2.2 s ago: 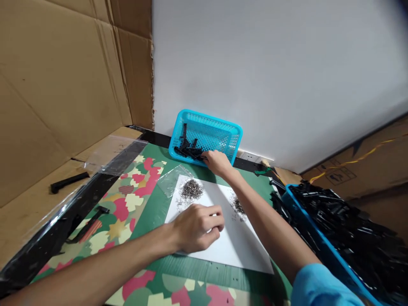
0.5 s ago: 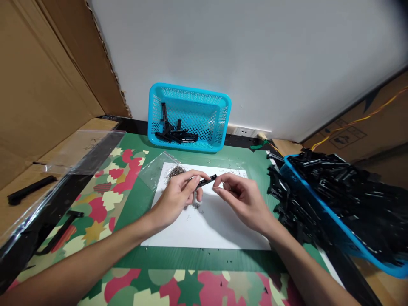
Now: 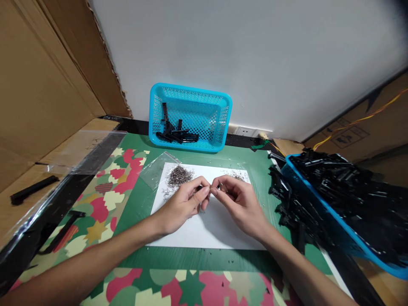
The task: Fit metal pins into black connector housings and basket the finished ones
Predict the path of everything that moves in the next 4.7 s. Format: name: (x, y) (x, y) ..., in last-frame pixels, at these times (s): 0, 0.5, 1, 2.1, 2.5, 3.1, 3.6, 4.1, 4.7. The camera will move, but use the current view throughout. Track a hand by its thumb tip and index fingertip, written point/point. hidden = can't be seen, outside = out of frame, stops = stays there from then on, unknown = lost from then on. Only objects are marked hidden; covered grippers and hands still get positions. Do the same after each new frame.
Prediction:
black connector housing: (203, 188) (208, 183) (208, 186) (210, 179) (213, 181) (213, 184) (214, 185) (214, 186) (220, 184)
thin metal needle tool: hidden hidden (220, 206) hidden hidden (222, 217) hidden hidden hidden
left hand: (211, 187)/(210, 198) (209, 184)/(207, 195) (209, 183)/(207, 196) (206, 187)/(214, 175) (205, 189)/(215, 177) (203, 187)/(213, 189) (203, 186)/(208, 192) (201, 180)/(209, 191) (210, 195)/(211, 183)
right hand: (213, 189)/(212, 194) (213, 192)/(212, 193) (220, 197)/(209, 196) (218, 198)/(210, 198) (217, 200)/(211, 199) (221, 203)/(212, 201) (221, 199)/(210, 202) (223, 193)/(214, 194) (227, 186)/(219, 190)

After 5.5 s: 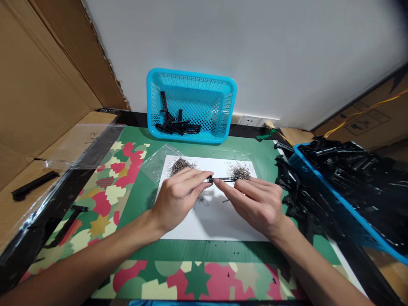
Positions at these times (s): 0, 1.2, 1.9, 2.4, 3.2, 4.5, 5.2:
black connector housing: (221, 179) (221, 183) (221, 183) (213, 189) (217, 190) (216, 190) (207, 166)
thin metal needle tool: (226, 201) (232, 206) hidden hidden (220, 183) (219, 186) (231, 181)
left hand: (207, 183)/(215, 175) (206, 184)/(217, 178) (209, 187)/(217, 181) (209, 192)/(214, 188) (210, 195)/(213, 194) (210, 196)/(211, 199) (201, 170)/(200, 164)
right hand: (230, 187)/(218, 182) (229, 191)/(218, 187) (232, 187)/(224, 173) (228, 180)/(221, 181) (224, 177)/(221, 178) (224, 180)/(220, 187) (230, 170)/(227, 176)

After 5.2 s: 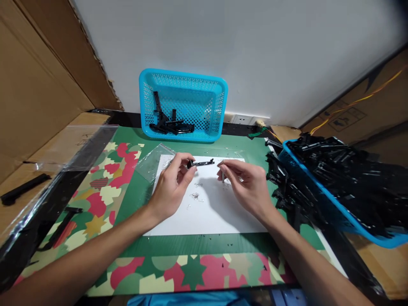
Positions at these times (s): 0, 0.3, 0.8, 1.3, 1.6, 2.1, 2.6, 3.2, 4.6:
black connector housing: (201, 163) (190, 160) (193, 164) (201, 168) (192, 160) (198, 165) (204, 172) (202, 171) (208, 183)
thin metal needle tool: (223, 177) (203, 185) (203, 193) hidden hidden hidden hidden hidden hidden
left hand: (194, 167)/(194, 161) (187, 161)/(185, 158) (193, 167)/(188, 164) (205, 178)/(202, 178) (198, 168)/(194, 171) (202, 174)/(201, 177) (209, 183)/(210, 188) (207, 180)/(209, 190) (215, 192)/(205, 192)
right hand: (222, 166)/(220, 172) (209, 189)/(204, 194) (206, 199)/(204, 203) (212, 174)/(213, 182) (217, 182)/(214, 190) (225, 186)/(229, 191) (216, 184)/(215, 189) (214, 181)/(213, 187) (217, 180)/(215, 185)

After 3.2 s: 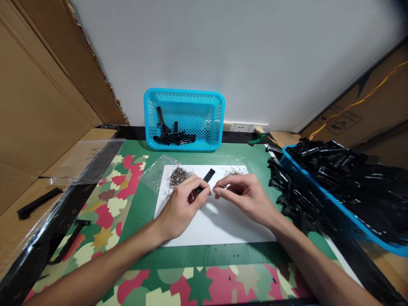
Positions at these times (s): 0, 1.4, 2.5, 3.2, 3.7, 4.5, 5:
black connector housing: (205, 180) (211, 192) stops
thin metal needle tool: hidden hidden (223, 189) (226, 178) (223, 178) (220, 182) (219, 185)
left hand: (210, 189)/(212, 198) (218, 201)/(209, 201) (220, 200)/(210, 202) (221, 201)/(211, 202) (220, 203)/(211, 204) (217, 203)/(208, 205) (218, 203)/(204, 202)
right hand: (216, 190)/(215, 196) (220, 188)/(218, 194) (219, 190)/(218, 197) (224, 178)/(217, 178) (223, 172)/(224, 174) (222, 174)/(224, 178) (220, 177)/(224, 181)

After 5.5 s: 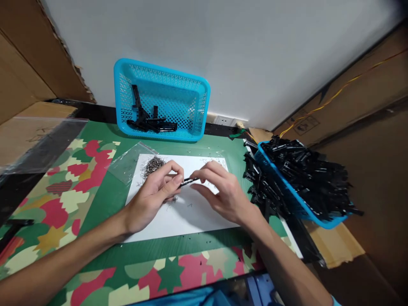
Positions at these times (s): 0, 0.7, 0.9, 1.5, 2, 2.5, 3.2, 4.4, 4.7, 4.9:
black connector housing: (187, 182) (299, 201) (281, 186) hidden hidden hidden hidden hidden hidden hidden
black connector housing: hidden hidden hidden hidden (174, 125) (172, 146) (176, 165) (184, 188) (185, 193) (187, 194)
left hand: (183, 175)/(180, 184) (180, 177)/(183, 183) (182, 178)/(184, 186) (179, 176)/(181, 184) (175, 174)/(179, 184) (169, 158)/(174, 151) (172, 159)/(182, 163) (178, 164)/(181, 181) (179, 168)/(185, 186) (180, 169)/(185, 187)
right hand: (198, 181)/(192, 180) (288, 192)/(287, 197) (277, 181)/(275, 184) (199, 149)/(200, 146) (175, 128)/(178, 121) (173, 150)/(181, 157) (189, 207)/(188, 207) (198, 179)/(201, 178) (190, 182)/(194, 183) (188, 184)/(191, 185)

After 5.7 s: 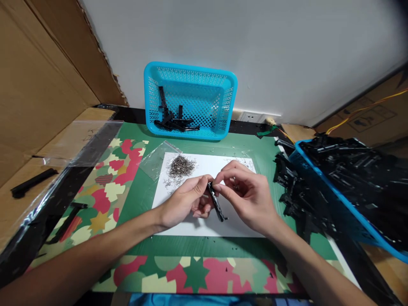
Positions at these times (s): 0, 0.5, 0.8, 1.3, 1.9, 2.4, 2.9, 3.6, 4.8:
black connector housing: (216, 201) (218, 201) (218, 200) (211, 179) (221, 189) (216, 194) (212, 196) (210, 196) (197, 161)
thin metal needle tool: hidden hidden hidden hidden hidden (223, 183) (220, 186) (218, 190) hidden
left hand: (210, 174)/(216, 189) (212, 175)/(213, 193) (213, 175)/(214, 193) (208, 172)/(215, 179) (214, 195)/(216, 188) (211, 197)/(212, 197) (210, 197)/(213, 198) (212, 199)/(208, 204) (193, 162)/(191, 156)
right hand: (216, 184)/(216, 186) (221, 182)/(217, 185) (220, 183)/(214, 185) (220, 186)/(221, 187) (233, 181)/(222, 179) (226, 172)/(225, 177) (220, 177)/(222, 189) (220, 181)/(216, 191) (209, 197)/(206, 202)

